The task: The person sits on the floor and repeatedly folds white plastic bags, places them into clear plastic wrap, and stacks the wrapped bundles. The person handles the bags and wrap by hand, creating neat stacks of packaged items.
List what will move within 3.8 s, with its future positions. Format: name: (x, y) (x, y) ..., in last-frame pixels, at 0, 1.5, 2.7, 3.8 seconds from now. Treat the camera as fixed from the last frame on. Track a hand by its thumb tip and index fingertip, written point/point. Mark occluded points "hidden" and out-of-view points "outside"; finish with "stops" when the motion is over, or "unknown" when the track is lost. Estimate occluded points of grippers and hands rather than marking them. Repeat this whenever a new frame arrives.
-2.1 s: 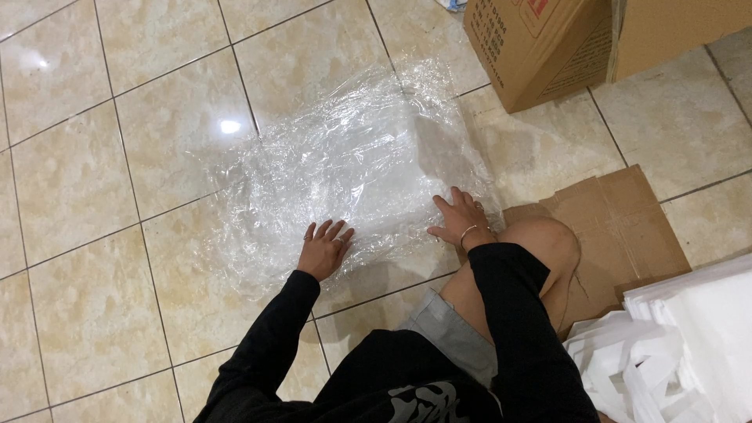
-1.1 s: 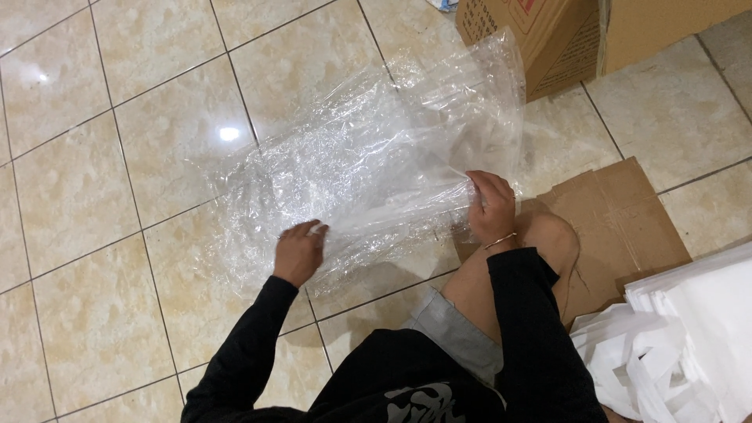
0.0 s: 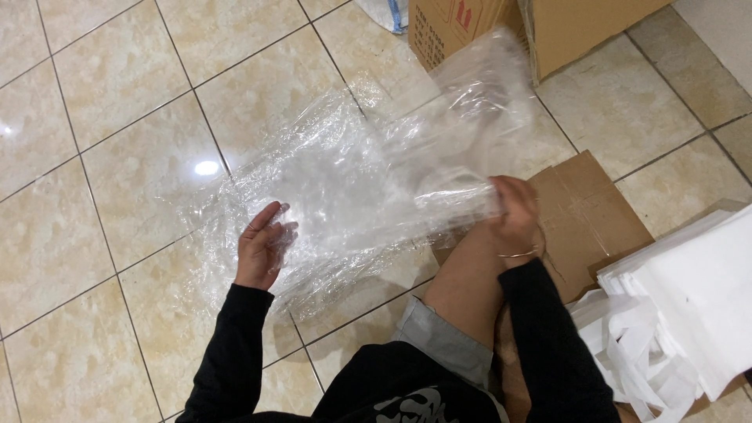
clear plastic bag: (394, 170) (318, 201) (368, 211) (602, 234)
left hand: (279, 228)/(276, 205) (237, 271)/(214, 259) (229, 262)/(253, 267) (524, 279)/(533, 278)
right hand: (491, 220)/(489, 181) (403, 213)/(401, 211) (519, 159)/(521, 150) (677, 338)/(673, 316)

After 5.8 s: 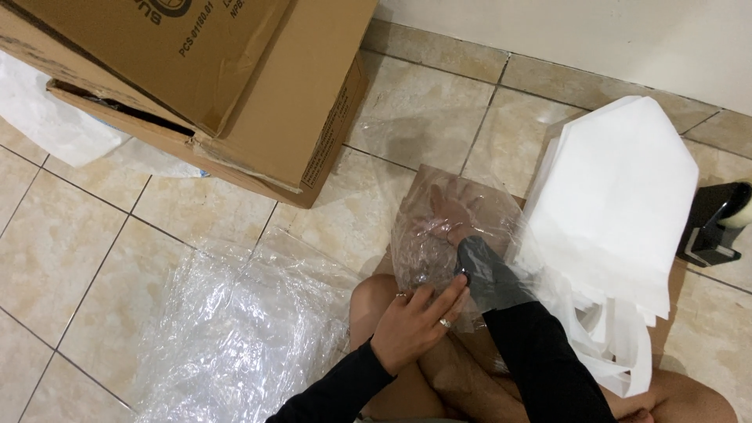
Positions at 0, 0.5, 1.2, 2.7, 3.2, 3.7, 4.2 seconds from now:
clear plastic bag: (452, 200) (445, 173) (437, 187) (436, 195) (442, 184) (438, 178) (444, 186)
left hand: (449, 306)/(468, 291) (447, 300)/(467, 286) (426, 265)/(438, 250) (402, 301)/(409, 266) (409, 288)/(421, 271) (406, 273)/(418, 256) (417, 288)/(433, 273)
right hand: (414, 217)/(436, 182) (397, 135)/(436, 99) (407, 152)/(446, 116) (445, 261)/(459, 225) (442, 178)/(484, 148) (390, 199)/(415, 153) (428, 284)/(431, 242)

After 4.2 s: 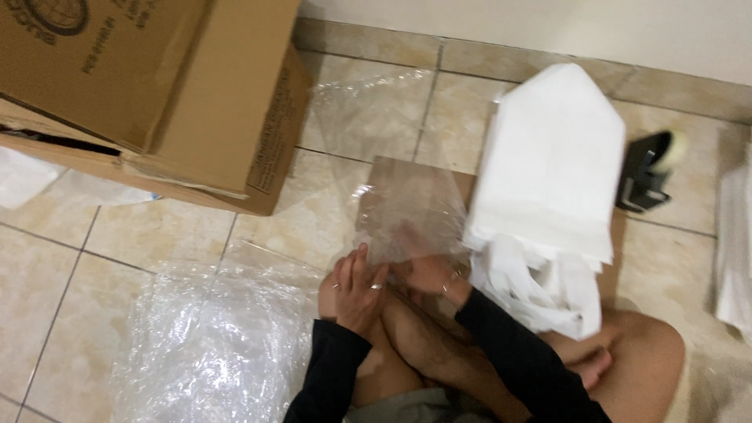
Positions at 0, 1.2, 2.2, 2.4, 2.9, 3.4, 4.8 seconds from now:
bunch of white tote bags: (550, 167) (550, 167) (563, 211) (557, 209) (555, 207) (581, 228) (554, 212)
left hand: (377, 274)/(390, 257) (519, 233)/(500, 210) (557, 240)/(549, 233) (526, 270)/(514, 259) (519, 278)/(503, 252) (567, 328)/(554, 243) (505, 265)/(476, 255)
right hand: (391, 270)/(388, 229) (604, 261)/(615, 252) (646, 287)/(648, 275) (632, 291)/(639, 283) (623, 294)/(628, 279) (629, 337)/(666, 275) (599, 299)/(618, 291)

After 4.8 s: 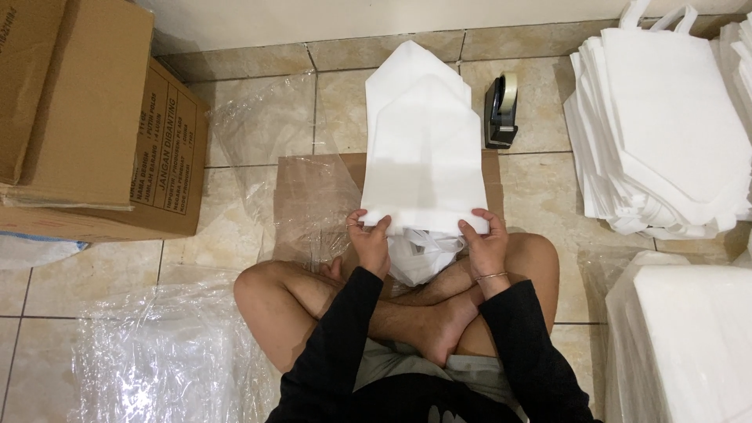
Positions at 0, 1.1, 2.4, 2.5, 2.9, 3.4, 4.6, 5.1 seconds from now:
bunch of white tote bags: (425, 162) (429, 154) (443, 148) (442, 148) (438, 142) (432, 144) (435, 146) (459, 133)
left hand: (389, 216)/(365, 214) (404, 208)/(386, 194) (422, 227)/(429, 202) (419, 230)/(425, 209) (415, 219)/(422, 193) (428, 207)/(422, 195) (434, 177)/(431, 186) (480, 164)/(483, 117)
right hand: (462, 220)/(477, 210) (458, 215)/(470, 208) (467, 205)/(465, 201) (465, 205)/(463, 202) (472, 208)/(499, 184) (474, 200)/(467, 179) (459, 198)/(450, 166) (475, 171)/(479, 159)

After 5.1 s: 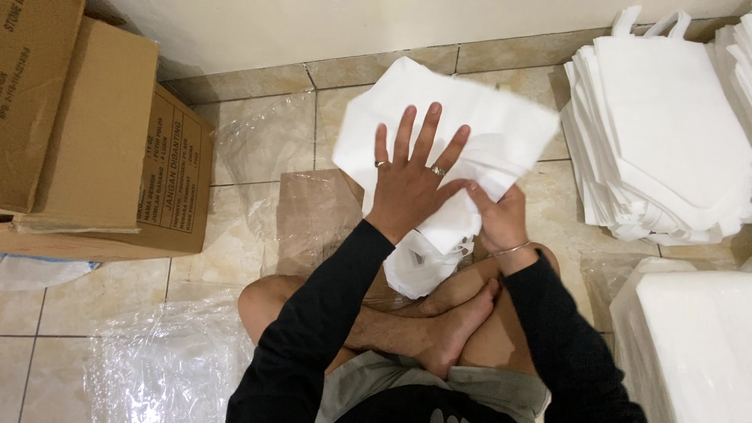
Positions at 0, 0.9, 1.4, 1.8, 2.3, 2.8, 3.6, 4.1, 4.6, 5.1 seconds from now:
bunch of white tote bags: (452, 147) (434, 179) (446, 174) (437, 188) (443, 191) (444, 187) (478, 168) (426, 195) (429, 197) (432, 207)
left hand: (469, 179)/(469, 135) (431, 205)/(418, 191) (429, 212)/(413, 188) (417, 218)/(384, 217) (395, 223)/(398, 224) (424, 231)/(415, 231) (414, 229)/(407, 223) (427, 230)/(424, 226) (416, 236)/(411, 228) (416, 243)/(411, 230)
right hand: (468, 184)/(472, 172) (488, 207)/(494, 206) (491, 214)/(502, 206) (486, 224)/(499, 215) (478, 228)/(486, 223) (478, 225)/(481, 222) (511, 227)/(504, 231) (442, 254)/(420, 240) (514, 208)/(487, 220) (504, 236)/(513, 220)

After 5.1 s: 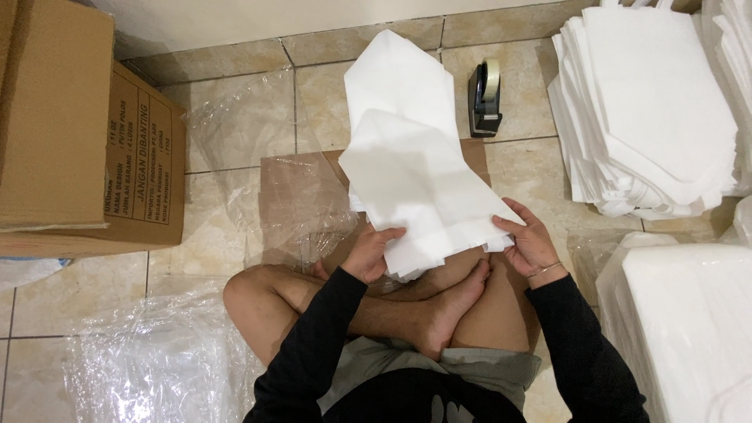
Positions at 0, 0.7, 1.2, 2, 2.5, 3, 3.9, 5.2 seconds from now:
bunch of white tote bags: (421, 190) (421, 194) (416, 181) (410, 167) (408, 164) (415, 164) (417, 161) (402, 165)
left hand: (405, 228)/(400, 215) (392, 222)/(394, 224) (385, 204)/(358, 194) (395, 241)/(386, 223) (377, 220)/(374, 210) (390, 204)/(383, 184) (390, 194)/(396, 195) (426, 208)/(432, 204)
right hand: (495, 218)/(503, 201) (498, 222)/(496, 207) (483, 238)/(491, 219) (471, 259)/(469, 206) (495, 233)/(490, 203) (475, 233)/(470, 185) (459, 246)/(467, 186) (449, 211)/(453, 201)

